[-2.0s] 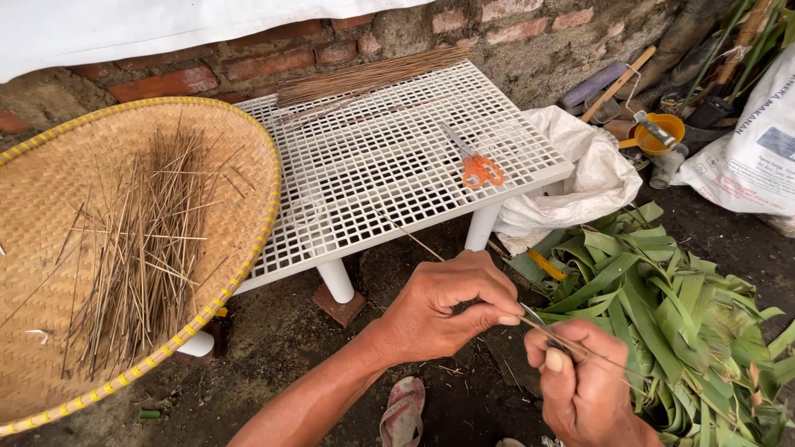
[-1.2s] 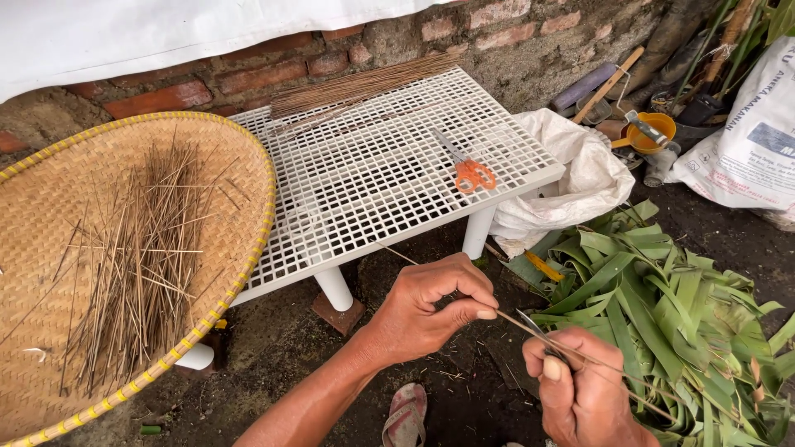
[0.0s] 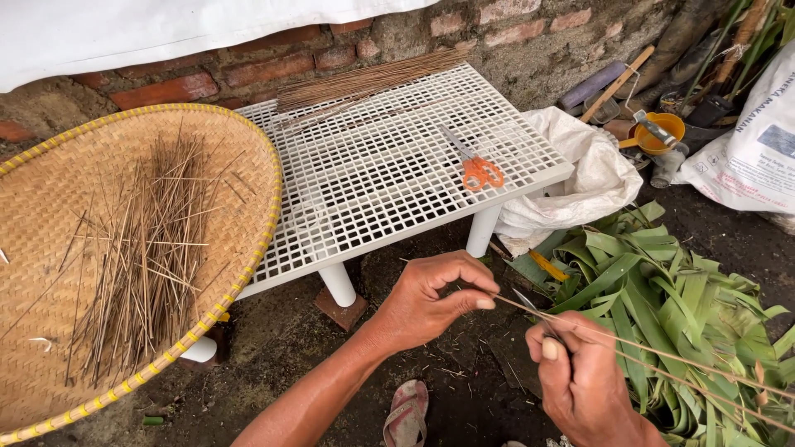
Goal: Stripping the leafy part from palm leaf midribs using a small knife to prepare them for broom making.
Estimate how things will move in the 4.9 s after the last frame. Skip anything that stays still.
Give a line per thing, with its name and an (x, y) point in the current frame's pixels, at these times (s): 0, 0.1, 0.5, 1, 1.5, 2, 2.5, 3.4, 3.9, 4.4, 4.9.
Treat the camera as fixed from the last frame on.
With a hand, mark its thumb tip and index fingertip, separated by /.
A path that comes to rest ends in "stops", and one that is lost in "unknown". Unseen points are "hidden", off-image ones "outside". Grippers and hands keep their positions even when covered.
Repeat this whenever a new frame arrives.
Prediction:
small knife with black handle: (543, 322) (541, 322) (526, 318) (523, 322) (517, 316) (543, 289) (585, 350) (538, 360) (530, 372) (523, 383) (538, 338)
thin brown palm midrib: (571, 325) (571, 327) (594, 325) (604, 335) (601, 321) (502, 277) (438, 248) (423, 247) (401, 255) (393, 256) (420, 270)
thin split palm midrib strip: (646, 366) (646, 371) (645, 367) (614, 372) (606, 348) (563, 360) (527, 371) (527, 371) (527, 371) (527, 371) (527, 329)
left hand: (491, 306)/(491, 296) (488, 303)/(486, 300) (496, 309)/(496, 301) (496, 312)/(492, 308) (494, 304)/(488, 300) (454, 274)/(456, 268) (436, 279)/(438, 277) (413, 327)/(416, 326) (399, 320)/(399, 321) (391, 325)/(390, 326) (422, 314)/(424, 312)
right hand: (548, 341)/(540, 346) (544, 342)/(539, 342) (528, 336)/(520, 342) (524, 338)/(517, 347) (518, 336)/(527, 314) (551, 316)/(555, 293) (576, 360)/(578, 358) (550, 373)/(545, 361) (529, 383)/(529, 373) (535, 380)/(531, 379) (527, 348)/(524, 341)

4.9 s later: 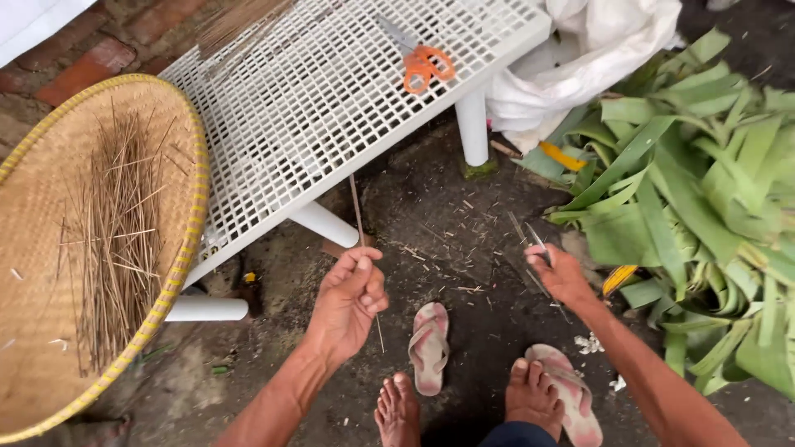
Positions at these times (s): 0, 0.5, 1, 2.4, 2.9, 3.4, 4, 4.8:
small knife with black handle: (543, 248) (468, 153) (456, 189) hidden hidden (524, 282) (523, 214) (520, 230)
thin brown palm midrib: (356, 211) (412, 212) outside hidden hidden hidden hidden hidden
thin split palm midrib strip: (524, 242) (403, 236) hidden hidden hidden hidden hidden hidden
thin brown palm midrib: hidden hidden hidden (275, 43) (300, 42) (267, 27) (372, 151) (398, 186)
left hand: (367, 259)/(371, 256) (419, 265)/(424, 264) (36, 242)/(47, 218) (288, 62)/(265, 37) (291, 57)/(282, 54) (257, 48)/(256, 42) (432, 202)/(424, 194) (350, 179)/(353, 163)
right hand: (531, 261)/(528, 254) (435, 183)/(432, 176) (434, 211)/(428, 200) unknown

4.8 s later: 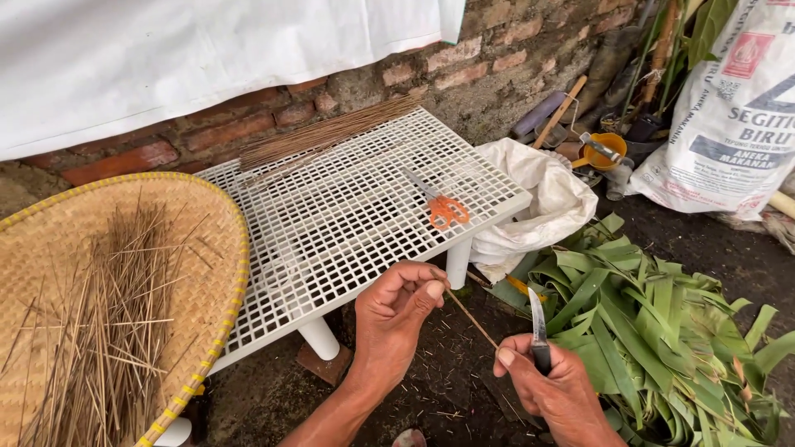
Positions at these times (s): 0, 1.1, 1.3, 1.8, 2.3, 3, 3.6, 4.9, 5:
small knife with black handle: (539, 341) (552, 346) (559, 354) (521, 362) (512, 373) (513, 376) (508, 376) (522, 385) (524, 384)
thin brown palm midrib: (455, 299) (450, 336) (441, 333) (461, 336) stops
left hand: (441, 292)/(442, 280) (495, 362)/(502, 349) (486, 357)/(492, 361) (492, 356)/(490, 360) (499, 369)/(494, 369) (499, 368)/(493, 371) (497, 366)/(492, 373) stops
right hand: (507, 353)/(500, 361) (511, 362)/(509, 372) (532, 359)/(511, 355) (531, 380)/(500, 366) (522, 400)/(514, 375) (515, 398)/(512, 380) (511, 396)/(503, 396) (520, 393)/(517, 398) (517, 392)/(521, 399)

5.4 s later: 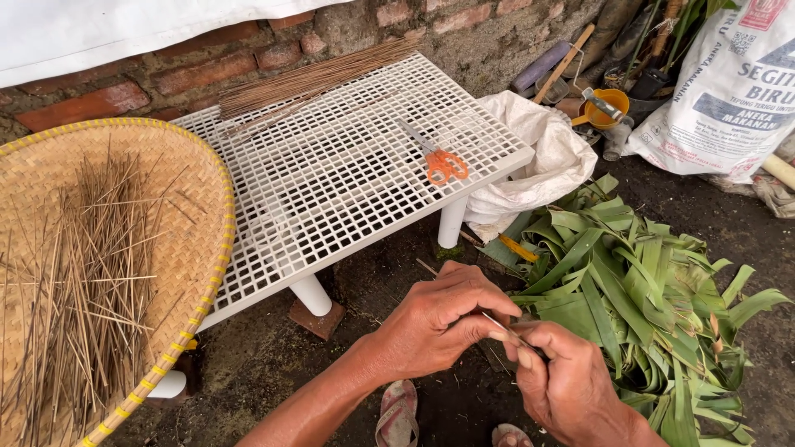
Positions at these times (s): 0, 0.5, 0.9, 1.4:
thin brown palm midrib: (470, 300) (472, 301) (497, 317) (507, 325)
left hand: (502, 330)/(508, 321) (498, 337)/(499, 343) (482, 315)/(489, 314) (495, 325)/(504, 324)
right hand: (518, 351)/(512, 344) (518, 358)/(517, 352) (534, 352)/(539, 348) (520, 347)/(518, 344)

